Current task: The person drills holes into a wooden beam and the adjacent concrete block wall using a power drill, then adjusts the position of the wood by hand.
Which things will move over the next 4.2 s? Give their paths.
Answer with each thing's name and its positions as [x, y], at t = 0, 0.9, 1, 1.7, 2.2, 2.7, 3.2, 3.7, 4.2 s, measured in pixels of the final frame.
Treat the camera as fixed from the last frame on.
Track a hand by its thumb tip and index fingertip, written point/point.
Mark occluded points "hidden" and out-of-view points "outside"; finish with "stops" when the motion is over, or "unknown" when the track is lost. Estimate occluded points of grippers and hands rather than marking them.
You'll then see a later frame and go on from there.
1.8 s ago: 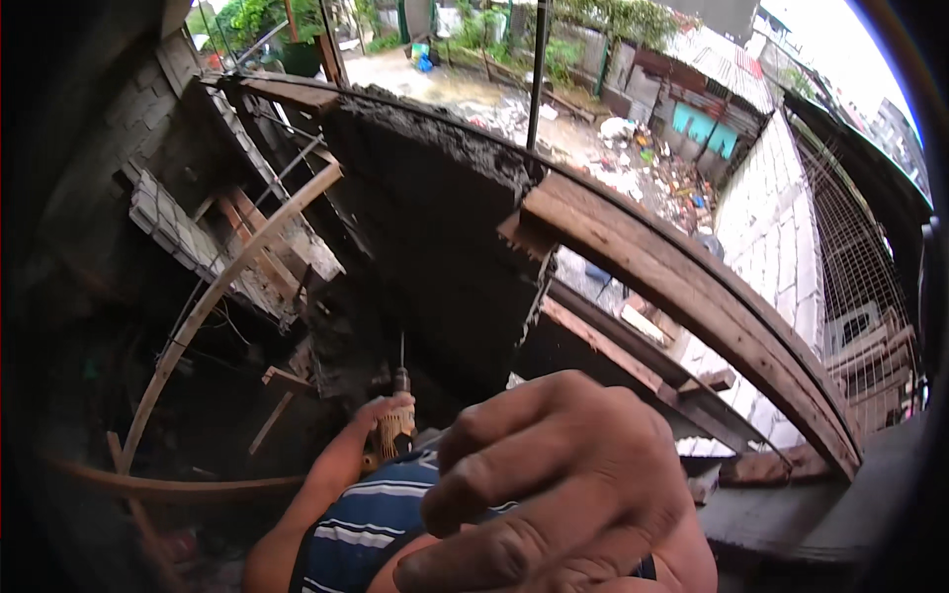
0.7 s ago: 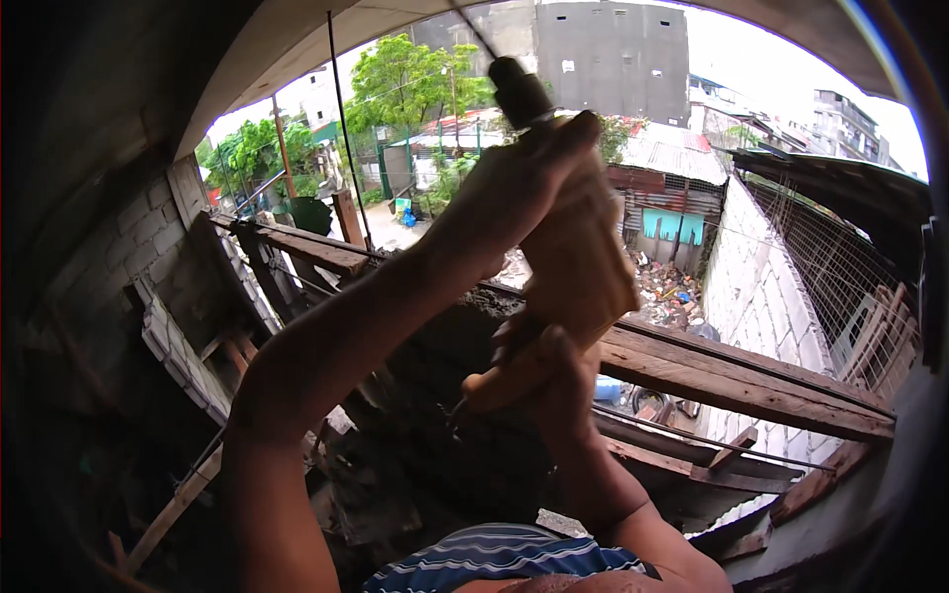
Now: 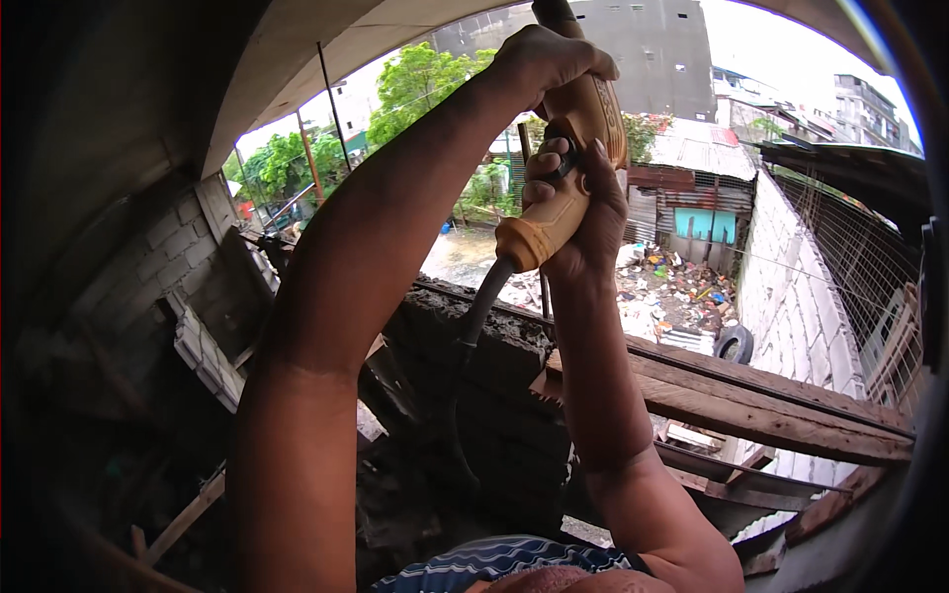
yellow corded power drill: [581, 133] [572, 121] [575, 121] [558, 125] [563, 121] [561, 121] stops
left hand: [617, 72]/[585, 68] [596, 62]/[580, 55] [594, 60]/[578, 54] [579, 65]/[566, 65] [584, 66]/[569, 64] [581, 66]/[558, 59] [581, 67]/[567, 63] [573, 65]/[562, 64] [577, 69]/[559, 64]
right hand: [602, 144]/[565, 121] [602, 128]/[574, 109] [598, 127]/[575, 114] [577, 130]/[558, 127] [580, 127]/[559, 127] [580, 127]/[561, 128] [580, 128]/[558, 127] [574, 127]/[551, 126] [572, 129]/[548, 125]

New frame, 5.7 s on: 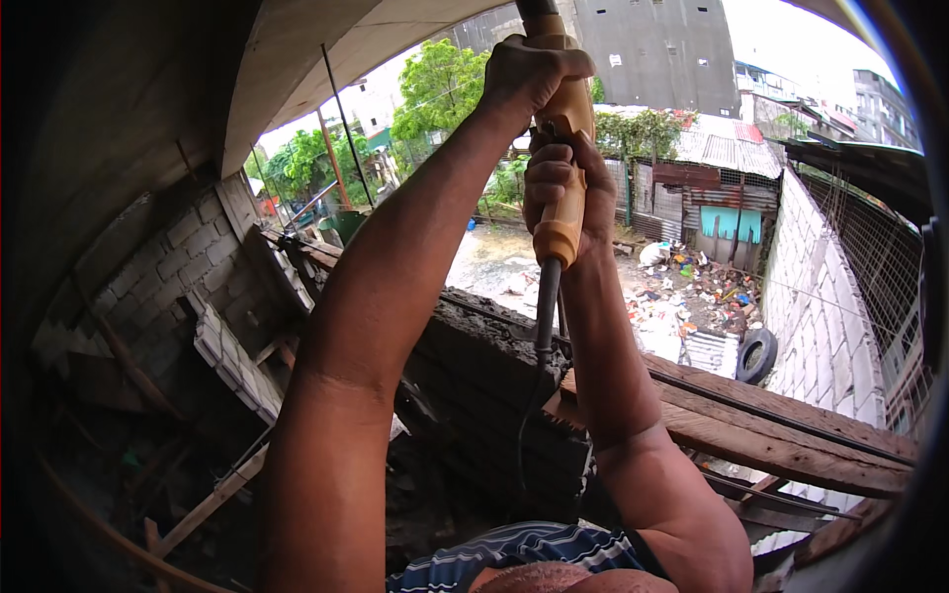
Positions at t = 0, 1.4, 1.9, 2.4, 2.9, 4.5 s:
left hand: [588, 63]/[576, 60] [583, 73]/[573, 72] [600, 60]/[584, 56] [590, 57]/[584, 52] [582, 61]/[567, 62] [584, 63]/[557, 52]

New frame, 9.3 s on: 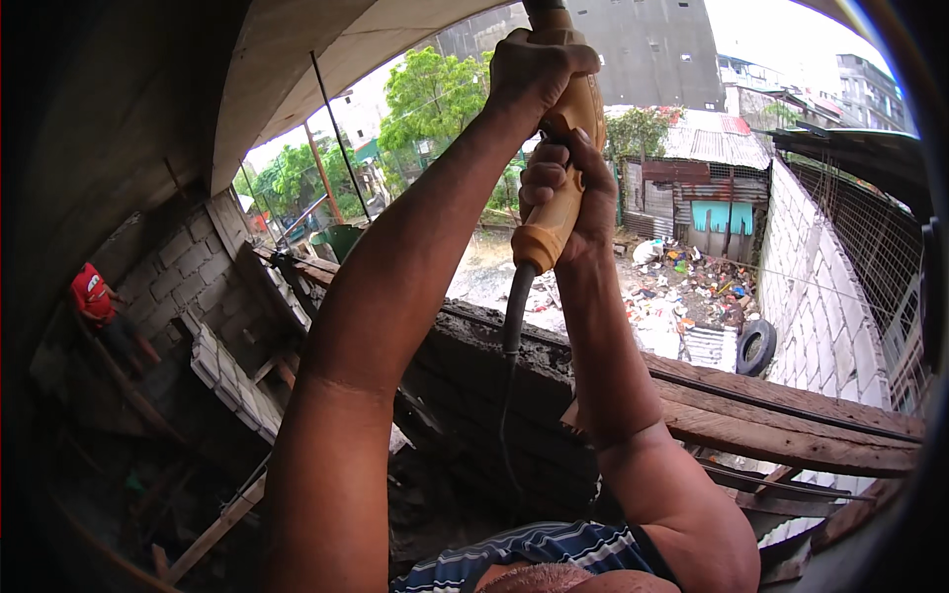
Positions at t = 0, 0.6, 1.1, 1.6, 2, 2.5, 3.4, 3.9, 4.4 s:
yellow corded power drill: [574, 120] [573, 120] [577, 133] [588, 193] [428, 384] [413, 490] [486, 548] [482, 534] [478, 527]
left hand: [593, 56]/[566, 49] [592, 56]/[564, 48] [600, 69]/[571, 59] [617, 92]/[590, 79] [422, 410]/[398, 342] [413, 493]/[404, 463] [488, 557]/[500, 539] [482, 551]/[494, 535] [464, 560]/[476, 540]
right hand: [582, 131]/[557, 120] [581, 131]/[555, 119] [589, 148]/[559, 131] [596, 223]/[547, 210] [470, 436]/[457, 410] [577, 461]/[567, 408] [674, 355]/[683, 354] [684, 360]/[689, 359] [664, 358]/[679, 362]

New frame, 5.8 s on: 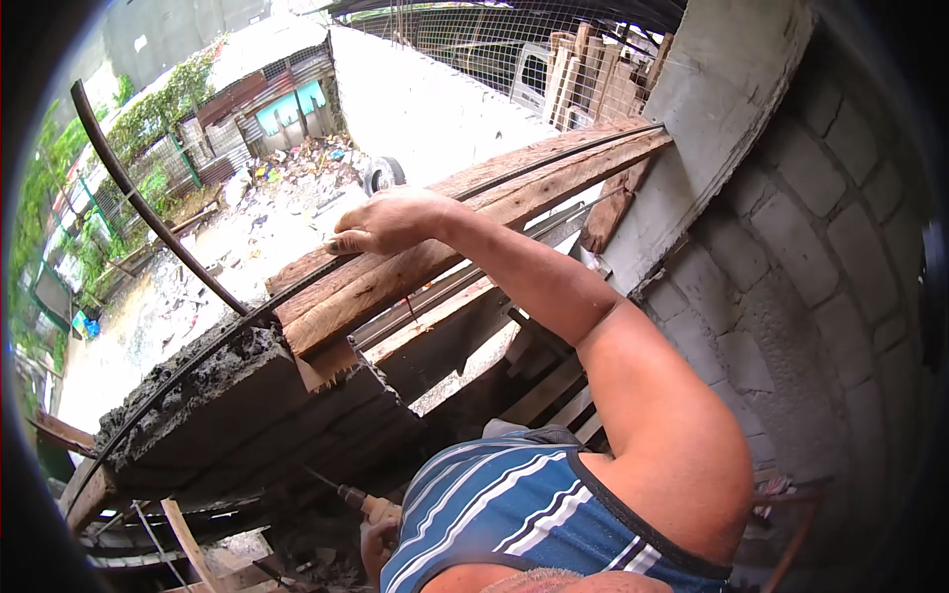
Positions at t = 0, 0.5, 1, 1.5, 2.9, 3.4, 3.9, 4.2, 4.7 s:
yellow corded power drill: [381, 514] [377, 503] [341, 510] [179, 516] [148, 23] [152, 14] [131, 32] [114, 43] [118, 37]
left hand: [408, 531]/[394, 516] [395, 520]/[387, 510] [383, 535]/[370, 520] [223, 550]/[141, 453] unknown
right hand: [333, 243]/[347, 232] [329, 239]/[344, 231] [347, 243]/[346, 215] [356, 392]/[242, 352] [176, 20]/[123, 29] [175, 20]/[122, 27] unknown

